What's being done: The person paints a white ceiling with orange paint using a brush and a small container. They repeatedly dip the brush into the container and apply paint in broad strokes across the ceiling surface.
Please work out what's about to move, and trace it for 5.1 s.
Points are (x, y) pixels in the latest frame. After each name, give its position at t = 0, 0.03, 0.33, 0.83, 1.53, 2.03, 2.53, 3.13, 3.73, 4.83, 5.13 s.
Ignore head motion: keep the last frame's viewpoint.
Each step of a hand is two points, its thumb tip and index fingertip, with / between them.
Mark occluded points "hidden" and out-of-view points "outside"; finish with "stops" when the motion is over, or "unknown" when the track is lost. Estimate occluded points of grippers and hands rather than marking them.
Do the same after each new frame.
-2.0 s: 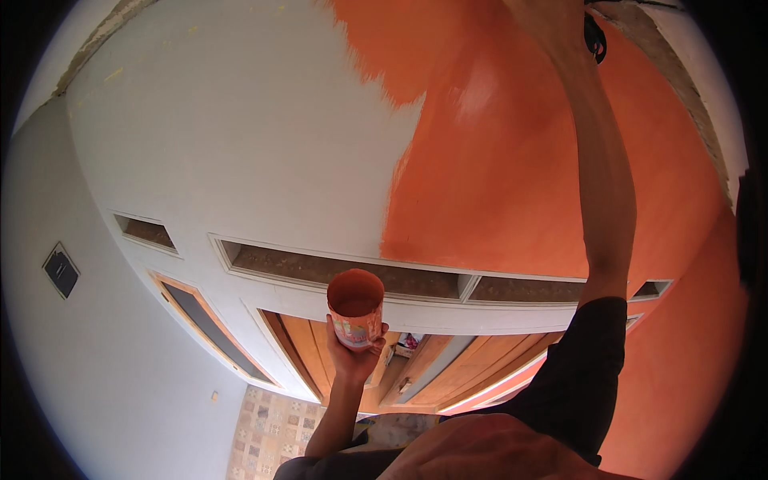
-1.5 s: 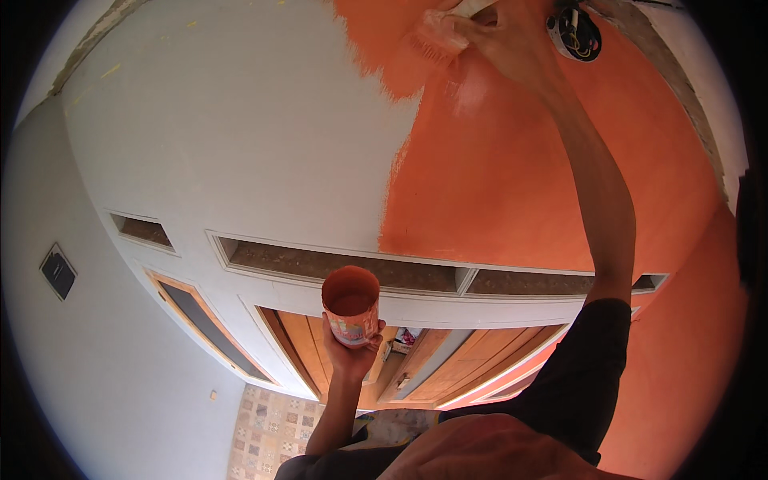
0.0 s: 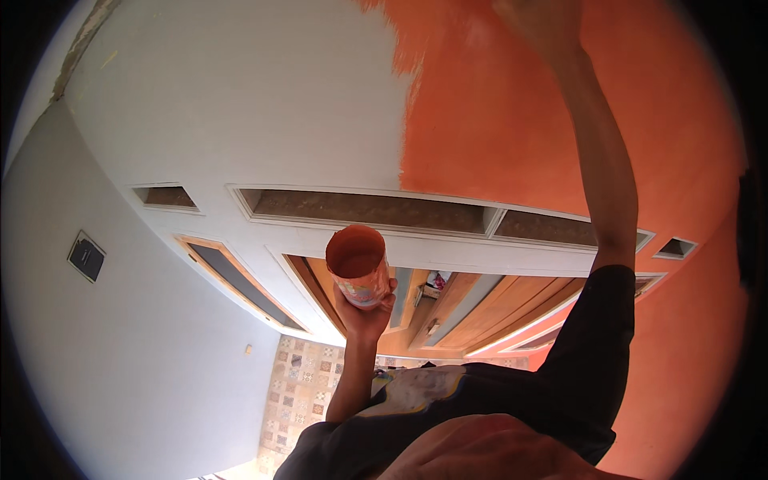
paintbrush with orange-tipped handle: (499, 5) (492, 9) (399, 162) (403, 110) (411, 135) (475, 40) (428, 49) (392, 92) (376, 133) (427, 194) (426, 245)
left hand: (335, 272)/(368, 254) (335, 271)/(367, 254) (335, 267)/(365, 250) (335, 269)/(361, 251) (333, 268)/(358, 249) (329, 271)/(354, 252) (326, 272)/(353, 255) (325, 270)/(359, 251) (325, 266)/(355, 250) (332, 275)/(360, 263) (349, 278)/(375, 269)
right hand: outside outside (404, 150)/(405, 146) (413, 89)/(407, 86) (418, 121)/(416, 122) (445, 39)/(443, 31) (416, 65)/(418, 59) (395, 101)/(397, 100) (388, 121)/(381, 120) (431, 189)/(435, 182) (440, 236)/(434, 233)

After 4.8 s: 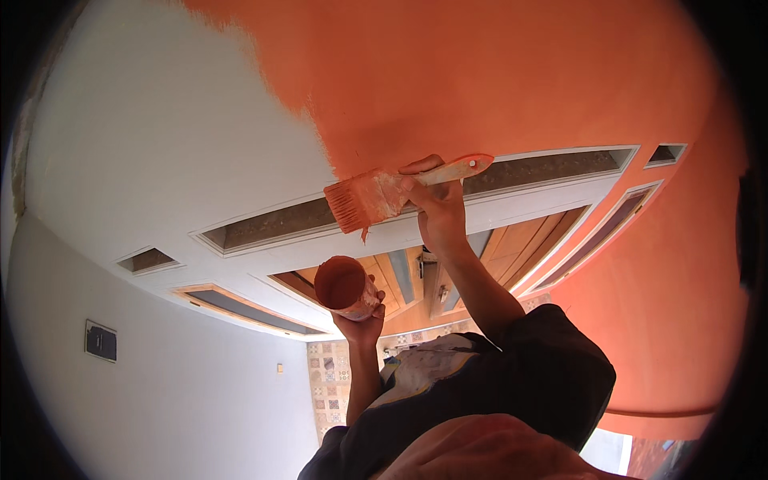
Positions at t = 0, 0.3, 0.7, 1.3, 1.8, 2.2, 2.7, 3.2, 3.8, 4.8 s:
cut plastic bottle paint container: (346, 288) (362, 285) (373, 285) (376, 285) (376, 280) (387, 277) (387, 280) (378, 273) (378, 273) (382, 263)
paintbrush with orange-tipped handle: (402, 187) (417, 236) (419, 242) (422, 243) (413, 248) (412, 253) (391, 257) (381, 245) (378, 247) (373, 246)
left hand: (329, 293)/(354, 271) (347, 290)/(371, 271) (344, 289)/(373, 271) (341, 291)/(368, 269) (339, 282)/(367, 263) (347, 277)/(376, 265) (345, 282)/(376, 264) (340, 282)/(369, 262) (344, 283)/(369, 267) (348, 277)/(372, 263)
right hand: (404, 181)/(407, 170) (429, 222)/(422, 220) (438, 228)/(427, 227) (423, 235)/(421, 230) (405, 248)/(405, 242) (401, 255)/(401, 250) (384, 272)/(385, 262) (376, 253)/(376, 247) (373, 256)/(373, 248) (367, 249)/(362, 246)

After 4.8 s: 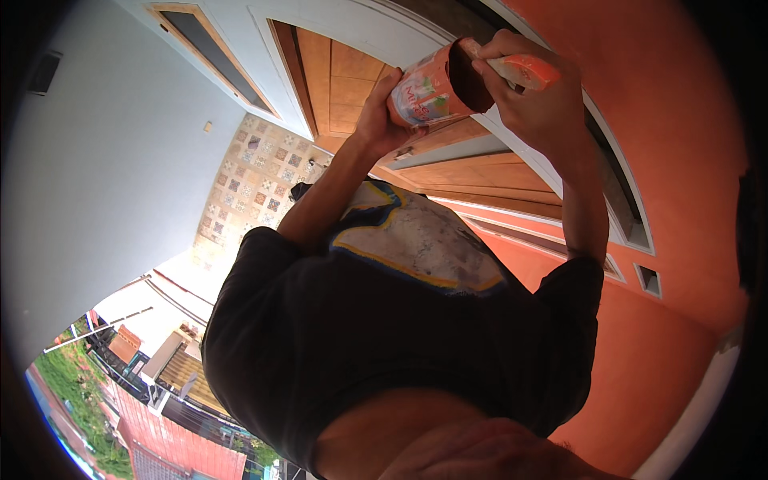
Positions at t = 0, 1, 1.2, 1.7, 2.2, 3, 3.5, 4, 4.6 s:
cut plastic bottle paint container: (437, 86) (424, 79) (424, 79) (433, 60) (421, 55) (375, 54) stops
paintbrush with orange-tipped handle: (494, 65) (484, 57) (482, 53) (546, 32) (624, 3) outside outside stops
left hand: (386, 69)/(424, 77) (375, 66)/(410, 66) (373, 68)/(410, 67) (369, 53)/(422, 55) (361, 52)/(414, 49) (316, 68)/(356, 55) stops
right hand: (481, 61)/(484, 52) (491, 43)/(485, 41) (495, 40)/(489, 38) (581, 35)/(580, 25) outside outside outside outside outside

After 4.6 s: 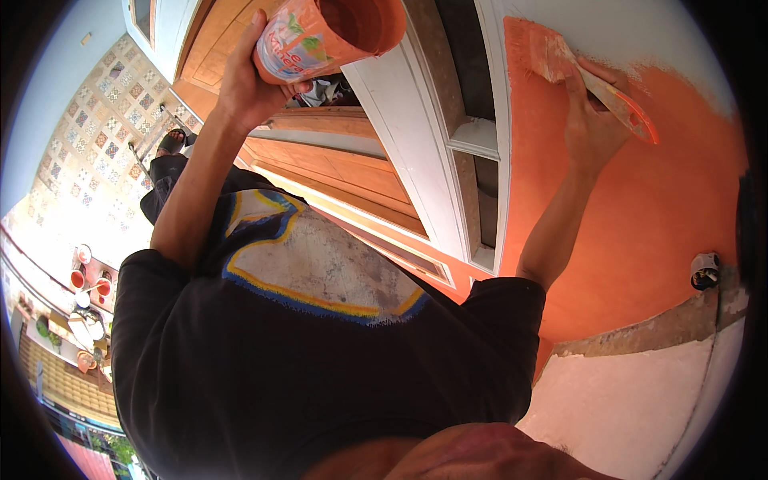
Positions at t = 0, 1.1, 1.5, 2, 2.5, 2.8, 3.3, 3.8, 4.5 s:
cut plastic bottle paint container: (329, 32) (332, 35) (332, 35) (326, 31) (321, 28) (318, 25) (330, 22) (341, 22) (337, 17)
paintbrush with orange-tipped handle: (574, 68) (576, 63) (577, 60) (581, 49) (584, 38) (588, 29) (590, 16) (596, 13) outside
left hand: (254, 16)/(307, 21) (251, 23)/(306, 25) (250, 23)/(307, 26) (244, 21)/(302, 22) (241, 20)/(299, 20) (237, 19)/(297, 17) (253, 13)/(307, 16) (268, 10)/(321, 17) (265, 7)/(317, 14)
right hand: (566, 65)/(576, 64) (571, 55)/(582, 55) (572, 54)/(583, 54) (576, 43)/(587, 42) (577, 31)/(589, 30) (580, 24)/(590, 21) (583, 12)/(594, 10) (587, 5)/(596, 6) outside

